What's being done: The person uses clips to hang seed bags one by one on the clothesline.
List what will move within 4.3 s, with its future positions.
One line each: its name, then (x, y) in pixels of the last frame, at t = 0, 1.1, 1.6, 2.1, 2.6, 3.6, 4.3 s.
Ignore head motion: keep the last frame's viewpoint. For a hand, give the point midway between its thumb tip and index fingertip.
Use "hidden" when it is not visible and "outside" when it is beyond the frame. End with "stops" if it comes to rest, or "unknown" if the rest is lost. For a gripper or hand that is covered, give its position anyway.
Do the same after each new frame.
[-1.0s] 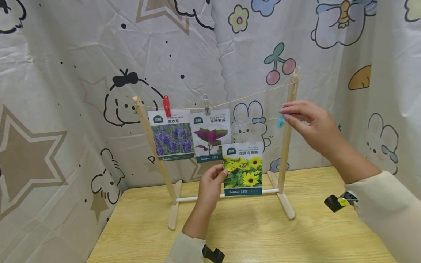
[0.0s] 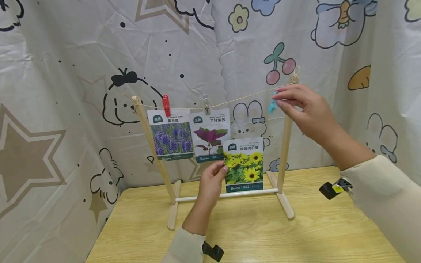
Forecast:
yellow sunflower seed bag: (243, 165) (246, 157) (247, 153) (248, 150) (249, 148) (250, 145) (251, 141)
light blue clip: (272, 106) (262, 91) (259, 88) (256, 87) (254, 88) (252, 94) (252, 97)
left hand: (226, 163) (228, 156) (229, 152) (230, 150) (231, 148) (232, 144) (232, 140)
right hand: (274, 103) (263, 89) (260, 84) (257, 82) (254, 82) (251, 87) (252, 89)

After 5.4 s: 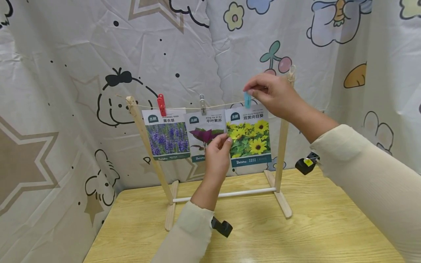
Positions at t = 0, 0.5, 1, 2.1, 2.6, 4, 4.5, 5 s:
yellow sunflower seed bag: (248, 137) (249, 135) (248, 134) (248, 128) stops
left hand: (230, 136) (230, 135) (230, 135) (230, 146) (229, 149) (221, 158) (219, 162) (216, 164)
right hand: (246, 92) (246, 94) (245, 94) (246, 92) (250, 92) (254, 110) (255, 119) (257, 128)

